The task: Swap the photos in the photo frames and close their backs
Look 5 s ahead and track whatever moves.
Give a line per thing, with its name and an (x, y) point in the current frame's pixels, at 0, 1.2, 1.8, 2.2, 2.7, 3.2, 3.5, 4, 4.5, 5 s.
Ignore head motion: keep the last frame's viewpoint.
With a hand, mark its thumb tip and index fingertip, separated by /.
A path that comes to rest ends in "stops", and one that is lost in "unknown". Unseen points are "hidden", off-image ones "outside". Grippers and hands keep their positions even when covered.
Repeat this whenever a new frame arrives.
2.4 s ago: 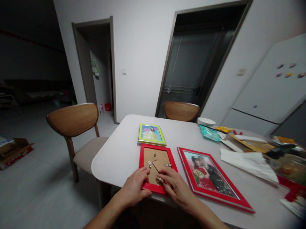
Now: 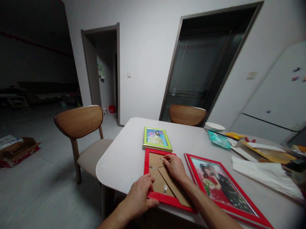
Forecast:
red photo frame with purple picture: (165, 176) (166, 178) (188, 162) (212, 172) (223, 182) (225, 184) stops
brown backing board of red frame: (164, 176) (166, 177) (186, 156) hidden hidden hidden hidden hidden hidden hidden
lime green photo frame: (157, 138) (157, 138) (157, 138) (157, 138) (157, 138) (157, 136) (159, 138) (165, 151) (167, 179) (165, 180)
left hand: (157, 205)/(155, 193) (157, 209)/(157, 192) (178, 185)/(177, 184) (205, 184)/(196, 169) (206, 198)/(201, 182) (152, 153)/(152, 141) (152, 154)/(153, 146) (166, 151)/(163, 144) (150, 179)/(145, 161) (149, 184)/(145, 164)
right hand: (164, 159)/(162, 158) (167, 152)/(167, 156) (181, 168)/(172, 169) (227, 169)/(220, 161) (239, 178)/(232, 172) (173, 148)/(172, 145) (171, 143)/(171, 143) (181, 176)/(177, 161) (153, 203)/(145, 193) (179, 178)/(174, 174)

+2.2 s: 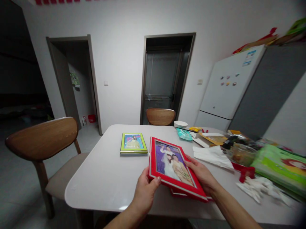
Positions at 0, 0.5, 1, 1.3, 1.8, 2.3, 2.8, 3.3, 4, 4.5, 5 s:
red photo frame with purple picture: (173, 165) (185, 172) stops
lime green photo frame: (133, 142) (133, 142) (133, 142) (134, 143) (135, 156) (140, 182) stops
left hand: (163, 178)/(159, 166) (172, 191)/(168, 177) (128, 159)/(128, 148) (128, 161)/(128, 152) (132, 156)/(132, 149) (124, 187)/(120, 169) (124, 193)/(121, 173) stops
right hand: (183, 161)/(180, 155) (195, 165)/(191, 161) (146, 151)/(146, 148) (145, 146)/(145, 146) (146, 176)/(142, 163) (125, 212)/(117, 204) (151, 178)/(148, 175) (149, 173)/(147, 173) (134, 164)/(134, 165) (128, 177)/(128, 176) (133, 185)/(129, 184)

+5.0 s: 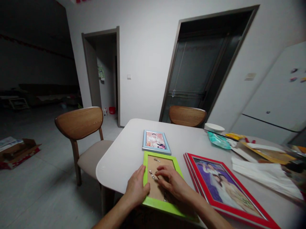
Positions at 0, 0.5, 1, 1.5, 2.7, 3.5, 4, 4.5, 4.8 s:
lime green photo frame: (164, 180) (165, 180) (165, 180) (170, 182) (172, 181) (170, 181) stops
brown backing board of green frame: (161, 180) (161, 180) (164, 178) (148, 169) (129, 171) stops
photo of woman in yellow dress with cream card back: hidden hidden hidden (169, 165) (170, 175) (144, 173) (146, 174) (147, 173) (149, 164)
left hand: (147, 184)/(145, 166) (147, 183)/(145, 166) (148, 183)/(145, 166) (140, 164)/(140, 165) (195, 215)/(177, 171) (133, 181)/(131, 166) (136, 185)/(135, 168) (149, 205)/(147, 177) (147, 182)/(152, 165)
right hand: (159, 180)/(154, 178) (165, 190)/(161, 186) (171, 187)/(164, 174) (165, 175)/(162, 166) (184, 165)/(185, 154) (183, 175)/(179, 165) (170, 175)/(168, 166) (157, 174)/(153, 165) (159, 162)/(156, 155)

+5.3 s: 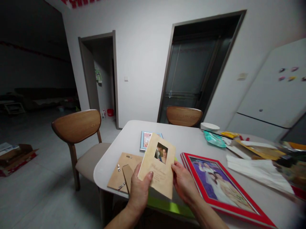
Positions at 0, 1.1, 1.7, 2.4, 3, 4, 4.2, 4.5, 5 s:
lime green photo frame: (168, 202) (168, 202) (168, 202) (168, 202) (168, 202) (162, 177) stops
brown backing board of green frame: (125, 174) (125, 174) (127, 173) (149, 171) (162, 176) stops
photo of woman in yellow dress with cream card back: (158, 165) (165, 179) (166, 180) (166, 180) hidden hidden hidden hidden hidden
left hand: (151, 170)/(148, 162) (158, 201)/(160, 189) (117, 195)/(118, 175) (151, 194)/(148, 173) (161, 198)/(160, 189) (159, 209)/(158, 193) (158, 209)/(157, 194) (157, 208)/(156, 194) (156, 206)/(156, 193)
right hand: (170, 163)/(167, 159) (173, 173)/(175, 174) (130, 193)/(132, 179) (166, 190)/(160, 178) (178, 197)/(172, 184) (174, 178)/(173, 181) (176, 181)/(173, 177) (170, 193)/(163, 188) (166, 194)/(159, 190)

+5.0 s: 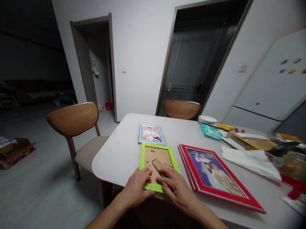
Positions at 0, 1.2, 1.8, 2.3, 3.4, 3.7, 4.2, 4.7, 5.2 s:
lime green photo frame: (160, 167) (158, 166) (160, 170) (161, 164) (221, 162) (229, 169) (237, 170) (219, 159) (219, 168)
photo of woman in yellow dress with cream card back: hidden hidden hidden hidden (219, 161) (228, 168) (234, 167) (219, 158) (219, 167)
light blue photo frame: (151, 134) (151, 134) (151, 134) (151, 134) (151, 134) (151, 134) (151, 134) (152, 135) (155, 162)
left hand: (153, 194)/(153, 182) (149, 194)/(148, 183) (152, 200)/(152, 184) (151, 190)/(153, 180) (209, 178)/(192, 154) (212, 183)/(201, 165) (176, 153)/(169, 143) (156, 147)/(154, 144) (161, 194)/(163, 186)
right hand: (163, 183)/(156, 179) (153, 149)/(154, 151) (163, 149)/(161, 151) (175, 168)/(172, 161) (228, 165)/(221, 154) (240, 171)/(233, 161) (220, 178)/(221, 167) (201, 174)/(198, 164) (201, 182)/(200, 168)

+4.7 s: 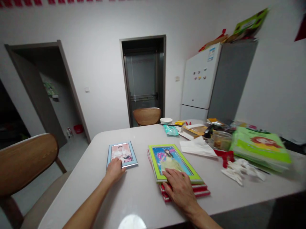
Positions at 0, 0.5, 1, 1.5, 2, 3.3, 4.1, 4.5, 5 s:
lime green photo frame: (172, 163) (174, 172) stops
photo of woman in yellow dress with cream card back: (171, 162) (173, 171) stops
light blue photo frame: (121, 155) (126, 188) (116, 168) (124, 193) (129, 195) (127, 196) (126, 195) (125, 195) (130, 178)
brown backing board of blue frame: hidden hidden hidden (122, 193) (125, 195) (125, 195) (125, 195) (123, 194) (111, 191)
left hand: (125, 169)/(123, 166) outside/(134, 218) (110, 191)/(108, 175) (101, 223)/(98, 206) outside/(118, 218) outside/(115, 226) outside/(115, 222) outside/(116, 223) (103, 200)/(103, 189)
right hand: (166, 182)/(162, 173) (168, 191)/(164, 177) (164, 190)/(157, 176) (141, 202)/(138, 189) (142, 185)/(140, 185) (115, 194)/(114, 195) (124, 172)/(124, 171) (127, 199)/(127, 191) (120, 193)/(118, 184)

